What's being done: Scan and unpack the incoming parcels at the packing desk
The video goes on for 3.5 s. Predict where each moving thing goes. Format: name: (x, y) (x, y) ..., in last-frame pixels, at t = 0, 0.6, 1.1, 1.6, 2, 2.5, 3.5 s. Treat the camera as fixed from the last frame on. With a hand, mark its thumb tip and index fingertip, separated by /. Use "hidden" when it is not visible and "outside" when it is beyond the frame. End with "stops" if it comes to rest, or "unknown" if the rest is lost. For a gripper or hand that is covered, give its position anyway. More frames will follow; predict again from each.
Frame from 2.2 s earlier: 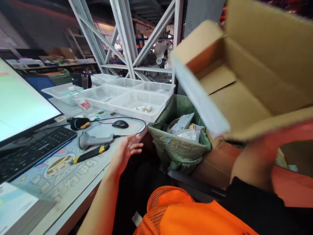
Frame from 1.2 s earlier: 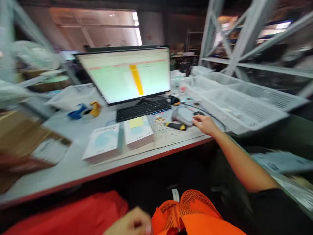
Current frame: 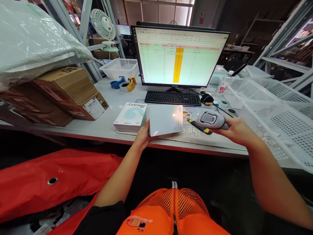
grey barcode scanner: (213, 120) (212, 121) (214, 123) (214, 122) (218, 123) (222, 116) (209, 115)
white Beauty product box: (165, 120) (174, 125) stops
white Beauty product box: (131, 117) (131, 117) (129, 107) (146, 114) (158, 119) (164, 118) (164, 118)
left hand: (149, 118)/(156, 122) (148, 125)/(146, 122) (125, 117)/(121, 114) unknown
right hand: (211, 130)/(212, 124) (210, 129)/(212, 125) (210, 131)/(213, 128) (212, 131)/(215, 129) (215, 133)/(216, 129) (221, 129)/(219, 120) (185, 106)/(187, 102)

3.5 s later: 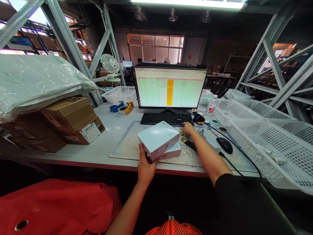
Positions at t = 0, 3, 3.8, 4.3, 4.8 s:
left hand: (159, 156)/(140, 143) outside unknown
right hand: (178, 126)/(181, 122) (169, 169)/(169, 164) (170, 166)/(171, 163) unknown

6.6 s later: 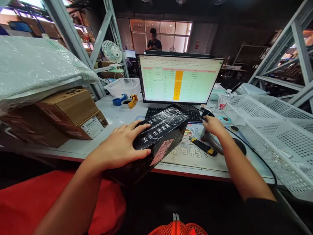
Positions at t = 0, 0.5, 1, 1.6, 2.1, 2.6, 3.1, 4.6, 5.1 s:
black printed carton: (154, 140) (155, 140) (154, 142) (145, 143) (143, 139) (144, 140) (147, 142) (139, 159) (107, 167)
yellow and black utility knife: (203, 146) (203, 146) (203, 146) (199, 129) (188, 118) (188, 120) (194, 127) (182, 154) (174, 141)
left hand: (151, 150)/(150, 126) (151, 150)/(150, 126) (151, 151)/(150, 126) (130, 145)/(133, 120) (116, 156)/(115, 140) (117, 155)/(113, 144) (117, 151)/(110, 141) (159, 165)/(165, 139) (116, 187)/(68, 150)
right hand: (203, 124)/(203, 121) (187, 123)/(190, 122) unknown

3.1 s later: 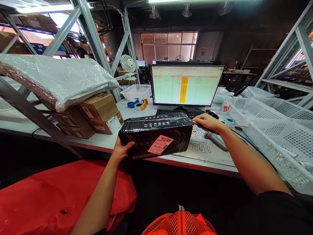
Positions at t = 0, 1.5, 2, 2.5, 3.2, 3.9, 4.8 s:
black printed carton: (156, 135) (153, 141) (135, 139) (132, 143) (162, 137) (158, 135) (161, 134)
yellow and black utility knife: (197, 123) (185, 144) (178, 127) (165, 132) (183, 138) (199, 143) (199, 143)
left hand: (134, 140)/(128, 133) (167, 148)/(172, 127) (138, 156)/(118, 123) (123, 172)/(100, 131) (129, 143)/(132, 128) (161, 132)/(155, 128) (156, 131)/(150, 126)
right hand: (191, 120)/(196, 126) (186, 148)/(185, 147) (178, 127)/(176, 124) (165, 134)/(170, 133) (197, 142)/(192, 139) (168, 124)/(168, 117) (169, 107)/(173, 112)

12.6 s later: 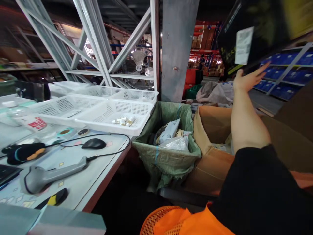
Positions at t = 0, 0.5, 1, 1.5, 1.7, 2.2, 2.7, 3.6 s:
grey barcode scanner: (51, 175) (51, 175) (51, 175) (34, 191) (34, 191) outside outside outside

